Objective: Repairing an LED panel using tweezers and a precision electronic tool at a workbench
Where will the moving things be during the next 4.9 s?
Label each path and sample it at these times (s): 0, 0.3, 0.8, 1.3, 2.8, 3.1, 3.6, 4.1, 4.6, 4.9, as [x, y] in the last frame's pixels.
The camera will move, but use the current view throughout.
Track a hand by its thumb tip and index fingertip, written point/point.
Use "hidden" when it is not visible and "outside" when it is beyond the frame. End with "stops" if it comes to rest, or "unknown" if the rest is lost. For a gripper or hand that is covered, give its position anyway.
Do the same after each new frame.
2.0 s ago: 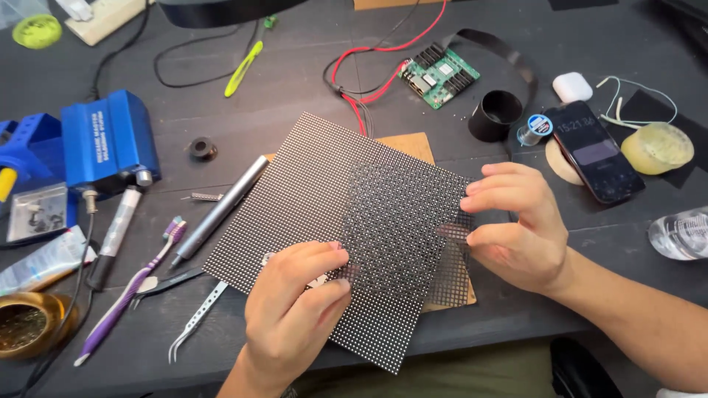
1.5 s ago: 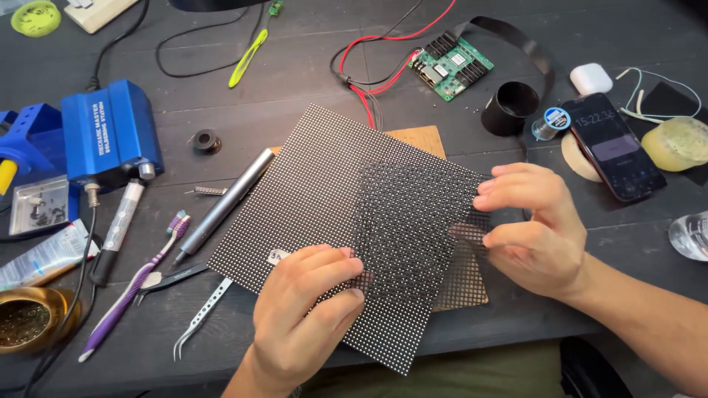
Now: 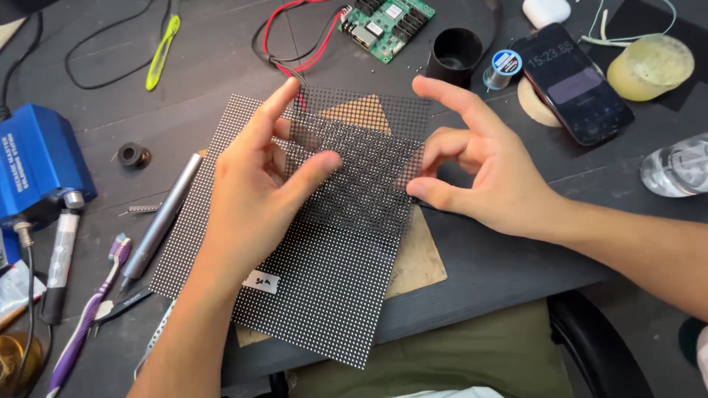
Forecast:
black plastic mesh cover: [354, 161] [354, 169] [356, 172] [360, 171] [362, 174] stops
left hand: [332, 159]/[293, 80] [344, 188]/[300, 93] [350, 195]/[311, 102] [352, 196]/[315, 103] [359, 194]/[332, 117] [357, 193]/[335, 121] [368, 202]/[369, 166] [384, 221]/[376, 168] [388, 229]/[385, 167] [388, 229]/[384, 167]
right hand: [411, 187]/[417, 83] [413, 195]/[411, 112] [406, 203]/[409, 134] [407, 205]/[411, 137] [407, 238]/[405, 134] [405, 237]/[403, 135] [409, 234]/[403, 136] [407, 238]/[401, 139] [409, 224]/[406, 136] [415, 204]/[412, 130]

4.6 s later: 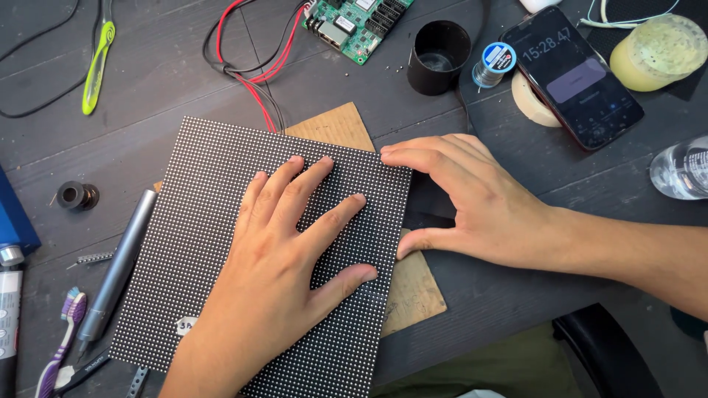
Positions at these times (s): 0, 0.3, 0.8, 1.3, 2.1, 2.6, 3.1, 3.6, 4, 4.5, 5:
left hand: [374, 273]/[364, 200] [374, 273]/[364, 200] [376, 273]/[372, 200] [369, 273]/[372, 201] [361, 274]/[354, 200] [285, 253]/[302, 215] [285, 254]/[301, 215] [297, 266]/[300, 214] [296, 267]/[298, 222] [311, 280]/[301, 215] [310, 287]/[309, 218]
right hand: [398, 258]/[386, 160] [403, 235]/[393, 151] [410, 193]/[400, 165] [409, 199]/[400, 166] [396, 276]/[386, 271] [390, 279]/[381, 271] [392, 280]/[377, 282] [391, 277]/[378, 279] [395, 292]/[385, 276] [427, 108]/[450, 25] [428, 109]/[452, 9]

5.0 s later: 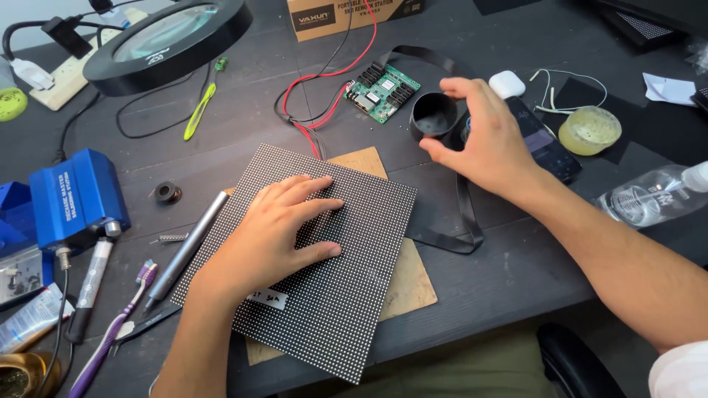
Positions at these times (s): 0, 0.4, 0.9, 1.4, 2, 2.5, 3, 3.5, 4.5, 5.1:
small black round cup: [436, 117] [419, 173] [429, 184] [432, 182] [428, 187] [424, 186] [422, 190] [420, 191] [415, 192] [383, 196]
left hand: [339, 252]/[342, 207] [369, 203]/[372, 187] [410, 190]/[409, 189] [436, 158]/[412, 162] [409, 178]/[412, 175] [409, 170]/[422, 174] [404, 176]/[423, 176] [405, 173]/[419, 179] [403, 173]/[398, 167] [384, 220]/[370, 226]
right hand: [427, 144]/[442, 87] [413, 192]/[418, 140] [414, 198]/[422, 155] [413, 202]/[429, 147] [412, 206]/[420, 154] [413, 208]/[417, 151] [413, 212]/[417, 155] [411, 214]/[414, 157] [408, 217]/[410, 157] [393, 222]/[391, 159]

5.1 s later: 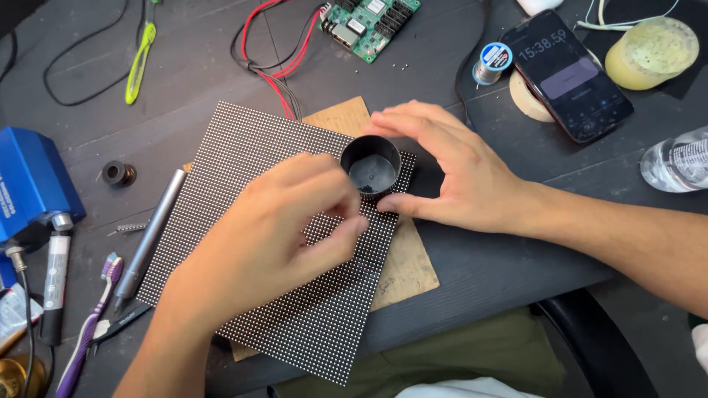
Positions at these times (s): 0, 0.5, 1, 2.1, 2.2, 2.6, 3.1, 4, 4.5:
left hand: [363, 221]/[345, 229] [369, 222]/[349, 235] [373, 215]/[363, 223] [379, 235]/[364, 247] [381, 235]/[365, 247] [387, 238]/[375, 245] stops
right hand: [382, 206]/[376, 121] [589, 336]/[542, 312] [560, 337]/[532, 334] [399, 221]/[394, 228] [401, 221]/[396, 226] [405, 219]/[397, 222] [405, 219]/[399, 224] [407, 227]/[406, 230] [408, 226]/[407, 231]

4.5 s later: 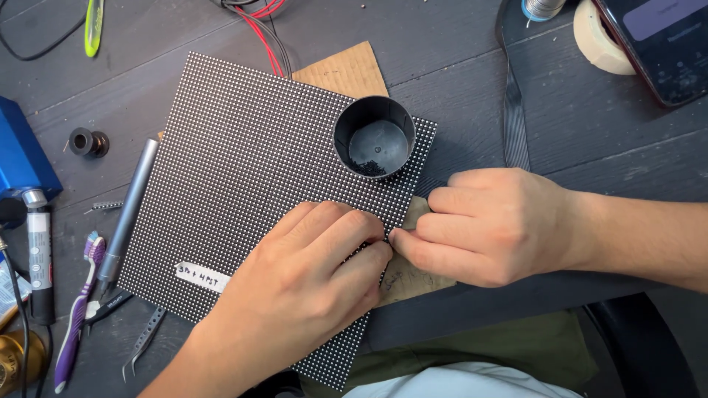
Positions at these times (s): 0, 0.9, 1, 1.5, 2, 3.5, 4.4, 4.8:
small black round cup: [374, 138] [374, 138] [374, 138] [374, 138] [374, 138] [338, 175] [361, 129] [367, 128]
left hand: [376, 248]/[365, 261] [350, 250]/[351, 250] [351, 250]/[349, 251] [332, 234]/[333, 240] [294, 184]/[293, 169] [263, 200]/[264, 193] [309, 237]/[295, 210] [327, 240]/[320, 234]
right hand: [409, 229]/[409, 233] [403, 227]/[400, 230] [402, 227]/[401, 231] [404, 225]/[395, 228] [378, 205]/[391, 71] [321, 216]/[296, 132] [352, 184]/[349, 84] [388, 260]/[382, 201]

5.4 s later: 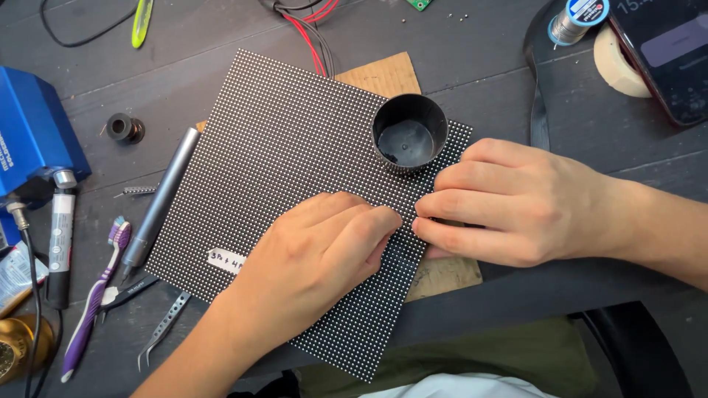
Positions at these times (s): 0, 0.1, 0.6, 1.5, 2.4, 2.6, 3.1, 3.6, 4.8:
silver pen-shaped electric screwdriver: [161, 200] [161, 200] [161, 200] [161, 200] [161, 200] [161, 200] [161, 200] [161, 200] [313, 292]
left hand: [376, 230]/[389, 227] [375, 235]/[395, 226] [374, 233]/[399, 225] [331, 210]/[328, 207] [395, 233]/[370, 254] [388, 227]/[372, 253] [378, 235]/[379, 243] [49, 194]/[67, 199] [378, 369]/[393, 283]
right hand: [427, 228]/[422, 218] [429, 215]/[423, 218] [423, 218]/[426, 221] [432, 214]/[425, 223] [438, 213]/[433, 221] [440, 211]/[436, 221] [440, 211]/[436, 221] [420, 266]/[420, 242] [432, 247]/[443, 239]

